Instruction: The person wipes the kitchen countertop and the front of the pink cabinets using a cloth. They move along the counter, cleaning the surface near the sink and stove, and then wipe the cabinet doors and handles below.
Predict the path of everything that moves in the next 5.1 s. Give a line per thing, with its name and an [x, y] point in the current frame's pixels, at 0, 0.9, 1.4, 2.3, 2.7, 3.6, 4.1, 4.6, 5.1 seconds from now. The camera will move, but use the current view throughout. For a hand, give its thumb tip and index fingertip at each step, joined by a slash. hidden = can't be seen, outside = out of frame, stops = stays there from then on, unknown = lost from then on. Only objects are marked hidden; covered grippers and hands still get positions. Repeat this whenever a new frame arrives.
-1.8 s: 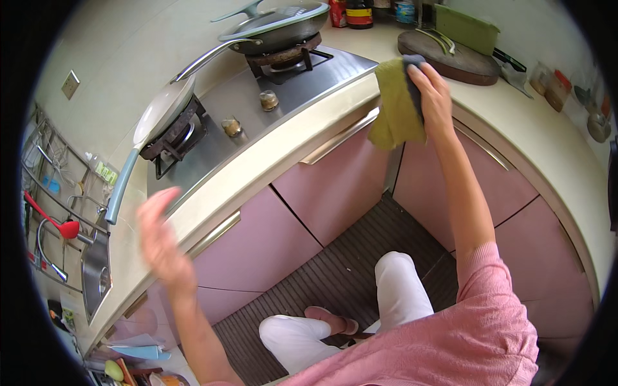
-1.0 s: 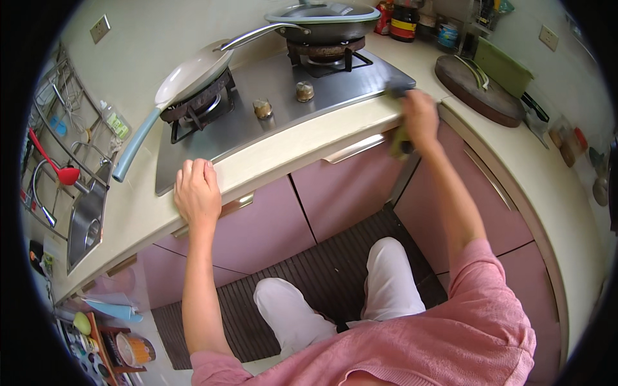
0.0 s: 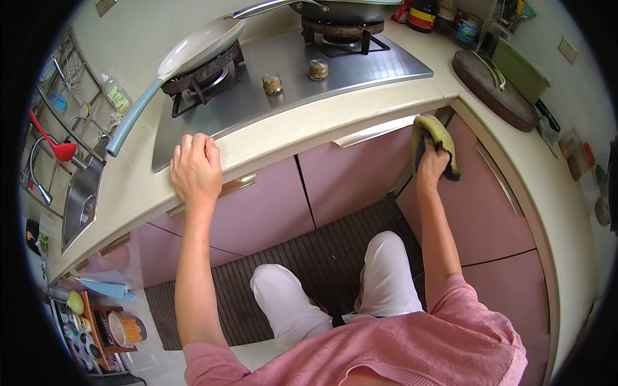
green and gray cleaning cloth: [435, 140] [378, 145] [388, 107] [231, 159] [192, 173] [401, 108] [401, 142] [423, 130] [409, 147]
left hand: [209, 142]/[208, 147] [209, 141]/[207, 145] [214, 141]/[210, 145] [138, 166]/[136, 158] [137, 165]/[129, 158] [151, 165]/[138, 155] [146, 168]/[137, 158] [139, 174]/[134, 164] [131, 179]/[128, 168]
right hand: [427, 136]/[424, 130] [399, 134]/[393, 124] [385, 97]/[388, 94] [219, 166]/[219, 157] [177, 172]/[189, 156] [409, 97]/[415, 97] [395, 132]/[398, 123] [412, 117]/[420, 112] [406, 138]/[408, 137]

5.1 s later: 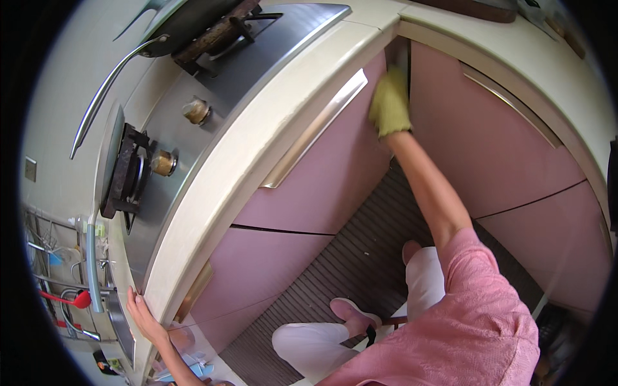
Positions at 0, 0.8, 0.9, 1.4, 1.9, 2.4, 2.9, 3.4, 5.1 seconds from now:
green and gray cleaning cloth: [390, 104] [402, 147] [401, 151] [404, 148] [401, 108] [398, 152] [328, 192] [390, 181] [339, 352]
left hand: [135, 297]/[129, 286] [217, 241]/[177, 205] [214, 244]/[174, 207] [201, 253]/[169, 213] [197, 241]/[174, 205] [198, 238]/[180, 201] [199, 234]/[178, 199] [193, 249]/[166, 217] [287, 360]/[293, 345]
right hand: [380, 96]/[382, 93] [390, 136]/[394, 132] [389, 142]/[393, 138] [387, 140]/[390, 134] [381, 94]/[389, 84] [385, 150]/[392, 137] [336, 164]/[310, 159] [385, 170]/[383, 179] [357, 329]/[336, 329]

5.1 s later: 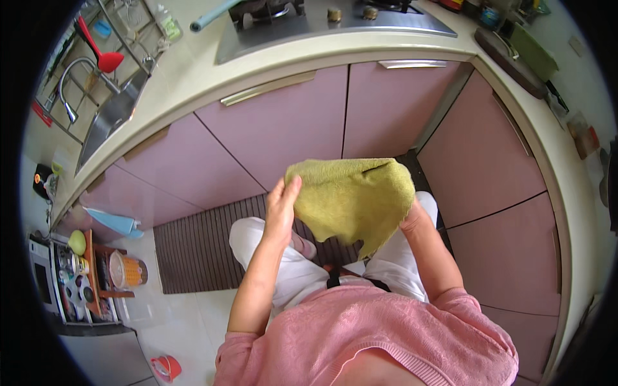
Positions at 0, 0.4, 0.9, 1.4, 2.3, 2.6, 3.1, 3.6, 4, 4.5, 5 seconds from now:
green and gray cleaning cloth: [350, 201] [339, 196] [308, 218] [319, 218] [335, 192] [333, 173] [330, 173] [381, 165] [359, 93] [250, 135] [218, 129]
left hand: [302, 186]/[310, 182] [296, 187]/[290, 181] [345, 219]/[341, 192] [347, 211]/[349, 194] [285, 193]/[282, 188] [293, 174]/[297, 178] [339, 191]/[335, 181] [285, 159]/[289, 157] [261, 161]/[264, 160] [241, 153]/[249, 152] [236, 156]/[244, 154]
right hand: [380, 178]/[361, 176] [383, 172]/[368, 171] [321, 196]/[320, 179] [353, 197]/[346, 199] [387, 175]/[383, 164] [370, 163]/[371, 168] [363, 186]/[354, 189] [392, 150]/[379, 145] [359, 83]/[364, 81] [263, 145]/[252, 139] [234, 136]/[217, 134]

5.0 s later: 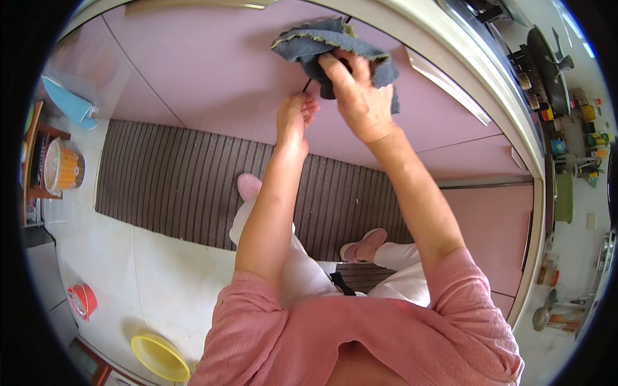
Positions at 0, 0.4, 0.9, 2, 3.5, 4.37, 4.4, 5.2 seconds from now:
green and gray cleaning cloth: [333, 53] [456, 136] [356, 111] [398, 62] [477, 121] [462, 105] [462, 105] [474, 117]
left hand: [302, 95]/[310, 97] [302, 94]/[304, 96] [311, 103]/[301, 96] [314, 109]/[307, 105] [344, 98]/[342, 97] [388, 48]/[388, 54] [383, 51]/[384, 55] [263, 168]/[265, 162]
right hand: [348, 81]/[330, 60] [445, 140]/[453, 128] [366, 129]/[350, 120] [427, 95]/[426, 68] [487, 140]/[492, 118] [471, 125]/[478, 106] [471, 125]/[478, 107] [483, 135]/[488, 121]

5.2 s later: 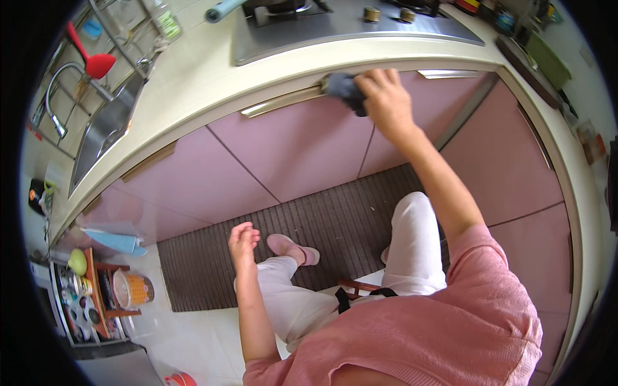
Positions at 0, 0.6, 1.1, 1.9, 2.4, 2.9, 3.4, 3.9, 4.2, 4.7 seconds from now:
green and gray cleaning cloth: [346, 91] [471, 79] [472, 81] [403, 100] [467, 87] [437, 74] [376, 62] [271, 72] [153, 125] [233, 98]
left hand: [250, 224]/[251, 220] [299, 61]/[296, 53] [295, 62]/[291, 53] [295, 63]/[291, 54] [298, 63]/[293, 54] [298, 62]/[292, 53] [296, 83]/[291, 69] [303, 201]/[301, 195] [291, 190]/[287, 185] [276, 197]/[273, 192]
right hand: [369, 94]/[359, 82] [477, 83]/[474, 73] [480, 85]/[478, 78] [403, 97]/[398, 92] [468, 84]/[477, 74] [442, 79]/[443, 64] [388, 72]/[381, 45] [286, 85]/[265, 66] [156, 142]/[146, 137] [243, 99]/[223, 87]

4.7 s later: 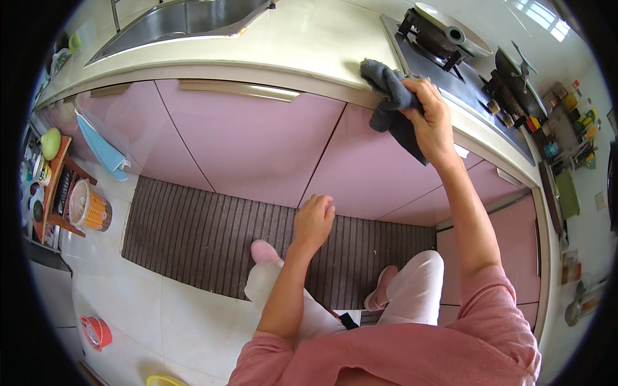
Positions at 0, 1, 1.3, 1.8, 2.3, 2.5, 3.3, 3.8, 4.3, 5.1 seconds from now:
green and gray cleaning cloth: [394, 101] [260, 74] [250, 72] [188, 69] [412, 114] [431, 123] [505, 162] [505, 162] [517, 175] [487, 184]
left hand: [330, 207]/[328, 200] [307, 202]/[304, 196] [293, 202]/[290, 196] [288, 200]/[284, 194] [298, 202]/[295, 194] [308, 201]/[305, 194] [329, 191]/[329, 183] [452, 113]/[456, 91] [446, 108]/[446, 89] [453, 110]/[442, 91]
right hand: [399, 109]/[396, 86] [266, 69]/[253, 48] [258, 65]/[247, 46] [186, 62]/[176, 49] [421, 114]/[418, 92] [432, 122]/[433, 99] [501, 161]/[506, 147] [502, 166]/[512, 153] [509, 183]/[525, 179] [479, 182]/[493, 182]

